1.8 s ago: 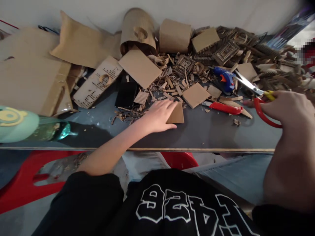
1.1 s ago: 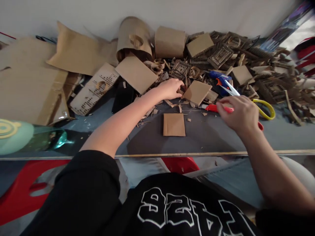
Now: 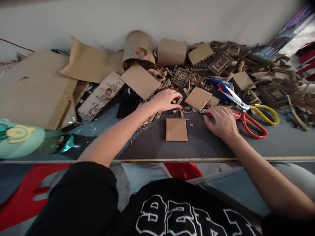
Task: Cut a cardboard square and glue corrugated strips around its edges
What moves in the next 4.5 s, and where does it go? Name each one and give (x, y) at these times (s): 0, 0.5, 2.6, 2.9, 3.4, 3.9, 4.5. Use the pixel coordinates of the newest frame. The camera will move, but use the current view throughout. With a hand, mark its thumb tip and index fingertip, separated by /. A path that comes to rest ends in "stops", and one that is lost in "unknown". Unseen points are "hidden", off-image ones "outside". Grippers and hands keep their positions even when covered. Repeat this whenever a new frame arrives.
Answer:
blue hot glue gun: (223, 87) (223, 87) (221, 64) (214, 64) (216, 64) (192, 98) (193, 101)
left hand: (179, 107)/(182, 99) (173, 101)/(176, 101) (173, 124)/(173, 118) (170, 119)/(170, 118) (171, 121)/(163, 123) (171, 136)/(167, 133) (175, 136)/(175, 125)
right hand: (206, 116)/(204, 113) (212, 110)/(211, 109) (224, 68)/(226, 73) (216, 71)/(216, 78) (209, 77)/(215, 74) (192, 107)/(199, 104) (192, 109)/(196, 102)

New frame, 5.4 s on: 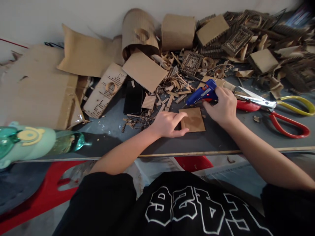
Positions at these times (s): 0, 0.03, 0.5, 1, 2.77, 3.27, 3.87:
blue hot glue gun: (204, 93) (204, 93) (246, 71) (219, 86) (207, 91) (199, 106) (202, 110)
translucent glue stick: hidden hidden hidden hidden hidden (192, 6) (201, 44)
curved plain cardboard piece: (178, 32) (178, 32) (178, 32) (182, 18) (191, 36) stops
left hand: (188, 129)/(185, 116) (187, 125)/(184, 116) (170, 70)/(169, 75) (171, 55)/(169, 45) unknown
right hand: (204, 101)/(208, 93) (204, 100)/(209, 93) (230, 81)/(241, 79) (215, 92)/(223, 81) (208, 97)/(213, 85) (204, 108)/(206, 100) (207, 109)/(209, 103)

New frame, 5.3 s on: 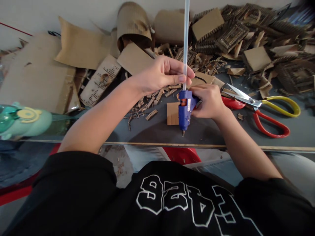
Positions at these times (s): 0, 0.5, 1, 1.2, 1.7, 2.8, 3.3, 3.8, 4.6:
blue hot glue gun: (186, 109) (188, 109) (183, 106) (184, 106) (188, 109) (196, 118) (197, 119) (195, 121) (212, 69)
translucent glue stick: (186, 41) (186, 44) (186, 45) (180, 44) (173, 51) (151, 72) (163, 71) (162, 57) (251, 33)
left hand: (189, 79)/(190, 77) (187, 76)/(193, 74) (190, 73)/(186, 75) (187, 72)/(186, 73) (183, 75)/(187, 71) (185, 89)/(177, 87) (182, 87)/(182, 87) (187, 95)/(178, 87) (158, 79)/(158, 79)
right hand: (186, 108)/(191, 100) (186, 108)/(192, 102) (188, 105)/(195, 100) (188, 105)/(195, 100) (185, 109)/(195, 103) (179, 120)/(193, 114) (181, 121)/(195, 113) (182, 122)/(194, 116) (200, 86)/(207, 72)

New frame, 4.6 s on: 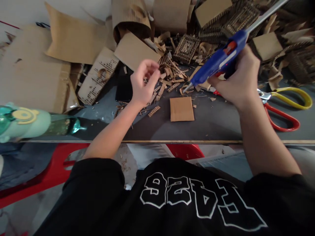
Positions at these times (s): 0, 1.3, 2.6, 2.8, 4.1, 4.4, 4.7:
blue hot glue gun: (220, 60) (195, 82) (197, 80) (193, 83) (201, 80) (206, 80) (212, 77)
translucent glue stick: (268, 14) (244, 40) (233, 44) (231, 46) (231, 46) (235, 43) (240, 42)
left hand: (162, 73)/(161, 73) (188, 122)/(181, 108) (188, 122)/(180, 108) (187, 122)/(180, 108) stops
right hand: (206, 79)/(215, 63) (197, 92)/(200, 81) (197, 90)/(203, 79) (194, 92)/(197, 80) (203, 90)/(209, 75) (207, 89)/(214, 76) (212, 87)/(220, 73)

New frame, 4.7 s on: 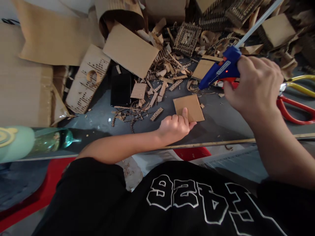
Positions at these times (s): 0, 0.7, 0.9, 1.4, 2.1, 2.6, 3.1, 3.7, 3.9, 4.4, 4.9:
blue hot glue gun: (222, 69) (245, 52) (238, 58) (235, 63) (211, 73) (197, 77) (200, 76) (203, 75) (208, 73) (226, 59) (204, 87)
translucent glue stick: (260, 22) outside outside outside (273, 13) (247, 24) (251, 25) (247, 23) (248, 23) (271, 7) outside
left hand: (197, 123)/(186, 110) (193, 113)/(181, 110) (180, 77)/(177, 79) (189, 70)/(188, 69) (207, 122)/(208, 115) (203, 120)/(205, 115) (201, 120)/(204, 115) (200, 121)/(204, 115) (202, 121)/(204, 115) (203, 120)/(204, 115) (235, 17)/(212, 30)
right hand: (223, 80)/(232, 64) (237, 75)/(250, 66) (237, 77)/(252, 68) (234, 78)/(245, 71) (213, 85)/(216, 71) (204, 89)/(203, 73) (210, 86)/(204, 75) (215, 85)/(211, 73) (220, 83)/(215, 70) (229, 78)/(236, 64) (210, 94)/(214, 82)

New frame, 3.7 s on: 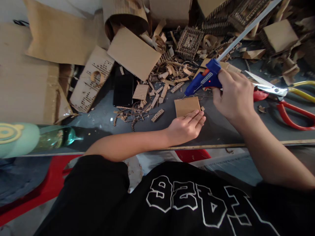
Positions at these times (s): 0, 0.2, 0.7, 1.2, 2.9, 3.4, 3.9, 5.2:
small cardboard square: (188, 110) (188, 109) (188, 110) (193, 116) (193, 116) (193, 116) (193, 116) (187, 111)
blue hot glue gun: (204, 78) (209, 77) (228, 64) (205, 91) (210, 108) (215, 116) (217, 119) (221, 70)
translucent glue stick: (249, 29) (249, 29) (272, 15) (254, 2) (223, 16) (211, 26) (224, 30) (278, 19)
left hand: (201, 123)/(204, 118) (202, 123)/(205, 118) (203, 123)/(205, 118) (235, 25)/(213, 36) (223, 93)/(210, 85) (230, 105)/(223, 104) (235, 108)/(225, 104) (206, 131)/(207, 121)
right hand: (216, 88)/(212, 76) (221, 86)/(217, 73) (230, 82)/(237, 69) (210, 98)/(215, 86) (221, 97)/(219, 97) (220, 100)/(215, 100) (214, 105)/(218, 107) (218, 85)/(227, 79)

